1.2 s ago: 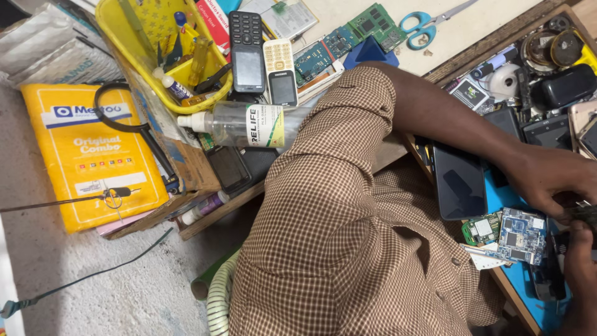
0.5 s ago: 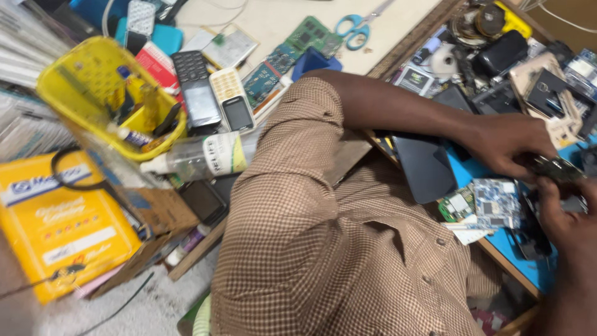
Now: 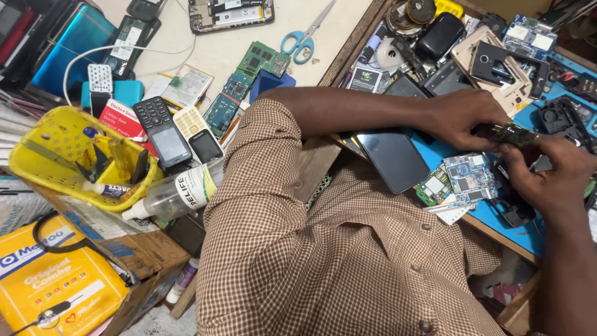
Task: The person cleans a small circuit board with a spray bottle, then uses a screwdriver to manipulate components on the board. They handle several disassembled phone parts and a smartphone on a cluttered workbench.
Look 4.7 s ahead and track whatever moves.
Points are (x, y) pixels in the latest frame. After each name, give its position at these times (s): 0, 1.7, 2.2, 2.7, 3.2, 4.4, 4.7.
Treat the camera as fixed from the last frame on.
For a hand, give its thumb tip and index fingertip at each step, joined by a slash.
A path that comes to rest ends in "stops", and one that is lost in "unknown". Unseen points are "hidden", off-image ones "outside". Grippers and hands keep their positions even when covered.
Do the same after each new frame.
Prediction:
clear RELIFE spray bottle: (179, 193) (179, 193) (182, 211) (138, 96) outside outside outside
small green circuit board: (508, 135) hidden hidden (550, 126) (569, 106) (579, 139) (596, 138)
left hand: (494, 152)/(496, 141) (509, 121)/(518, 117) (500, 136)/(509, 130) (490, 139)/(499, 130) (562, 126)/(549, 124) (586, 137)/(582, 137) (589, 147)/(570, 141)
right hand: (511, 150)/(527, 150) (402, 142)/(396, 104) (204, 231)/(174, 186) (197, 179)/(180, 113) outside outside outside

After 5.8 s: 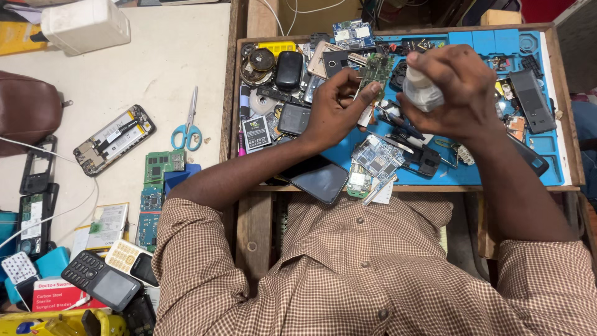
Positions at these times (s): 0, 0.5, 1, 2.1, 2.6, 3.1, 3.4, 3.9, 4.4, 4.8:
clear RELIFE spray bottle: (422, 87) (412, 89) (401, 89) (399, 98) (397, 99) (405, 97) (408, 103) (392, 109) (389, 102) (389, 107)
left hand: (372, 88)/(365, 92) (374, 86)/(372, 76) (376, 88)/(374, 72) (377, 99)/(362, 86) (377, 105)/(371, 87) (376, 99)/(368, 79) (371, 91)/(362, 65) (375, 94)/(370, 64) (369, 102)/(367, 66) (370, 102)/(371, 80)
right hand: (396, 97)/(408, 54) (396, 90)/(389, 73) (393, 95)/(378, 74) (383, 103)/(378, 78) (380, 108)/(375, 81) (389, 104)/(390, 69) (389, 109)/(401, 73) (381, 117)/(377, 79) (381, 111)/(379, 77) (380, 114)/(376, 83)

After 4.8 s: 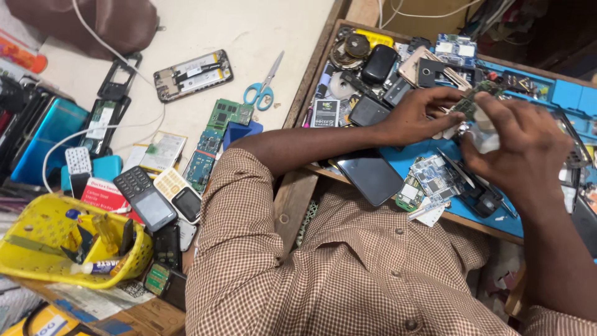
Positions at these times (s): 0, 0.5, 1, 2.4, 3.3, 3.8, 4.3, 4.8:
clear RELIFE spray bottle: (486, 129) (491, 120) (497, 136) (562, 148) (565, 136) (545, 142) (472, 119) (175, 159)
small green circuit board: (476, 99) (472, 103) (482, 95) (473, 101) (482, 110) (479, 103) (475, 111) (471, 118)
left hand: (460, 119)/(468, 98) (461, 120)/(468, 102) (463, 116)/(470, 99) (458, 117)/(467, 89) (465, 125)/(479, 95) (462, 121)/(477, 89) (451, 127)/(467, 104) (454, 128)/(475, 105)
right hand: (470, 133)/(483, 100) (491, 123)/(497, 95) (486, 134)/(486, 105) outside (541, 117)/(537, 106) (508, 133)/(499, 107) (439, 144)/(453, 129) (188, 172)/(157, 183)

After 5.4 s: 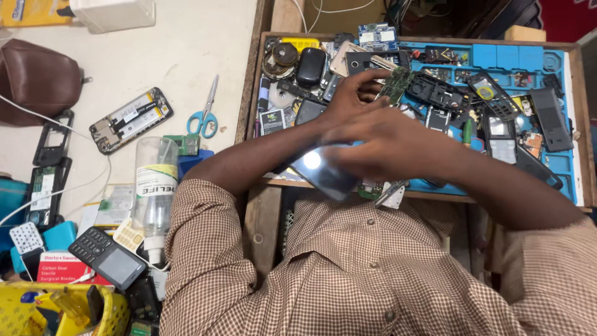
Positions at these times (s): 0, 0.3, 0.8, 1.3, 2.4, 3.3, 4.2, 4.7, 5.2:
right hand: (350, 165)/(328, 153) (450, 128)/(454, 121) (548, 125)/(549, 124) (535, 113)/(544, 112) (534, 115)/(543, 115) (534, 114)/(541, 114) (531, 116)/(537, 114) outside outside

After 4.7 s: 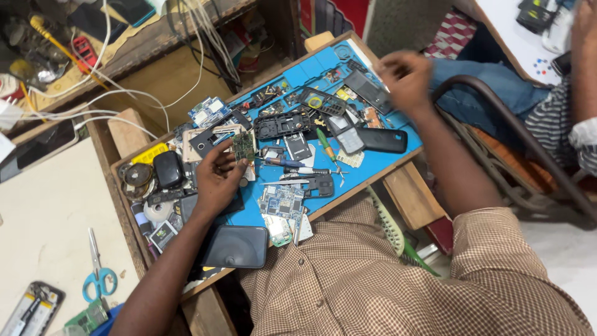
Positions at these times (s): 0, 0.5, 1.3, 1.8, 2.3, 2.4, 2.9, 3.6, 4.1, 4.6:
small green circuit board: (244, 147) (232, 152) (222, 154) (216, 154) (227, 161) (233, 161) (234, 164) (236, 163) (233, 157) (232, 159)
small dark-headed cleaning brush: hidden hidden hidden hidden (420, 60) (370, 86) (238, 162) (249, 159) (249, 161) (250, 152)
left hand: (245, 163)/(233, 142) (235, 167)/(220, 148) (227, 171)/(212, 152) (221, 172)/(207, 151) (230, 178)/(215, 157) (234, 180)/(219, 158) (237, 179)/(231, 163) (238, 178)/(232, 162) (237, 177)/(233, 161) (232, 175)/(229, 160)
right hand: (382, 65)/(381, 66) outside outside unknown

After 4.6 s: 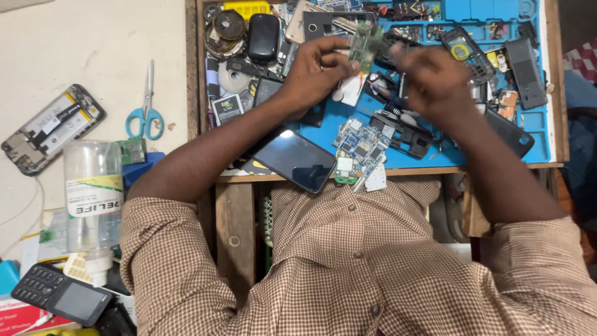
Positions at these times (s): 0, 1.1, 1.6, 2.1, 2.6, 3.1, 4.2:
small green circuit board: (365, 47) (377, 45) (373, 43) (375, 45) (374, 54) (366, 56) (352, 69)
small dark-headed cleaning brush: (396, 51) (383, 65) (400, 51) (406, 42) (411, 49) (409, 55) (380, 73)
left hand: (355, 66)/(357, 46) (358, 64)/(361, 41) (363, 63)/(363, 39) (364, 65)/(369, 40) (359, 69)/(364, 46) (352, 68)/(357, 51) (362, 80)/(366, 69)
right hand: (404, 76)/(385, 56) (397, 73)/(384, 56) (406, 59)/(398, 50) (415, 53)/(403, 45) (415, 58)/(408, 49) (417, 63)/(412, 59) (393, 85)/(382, 76)

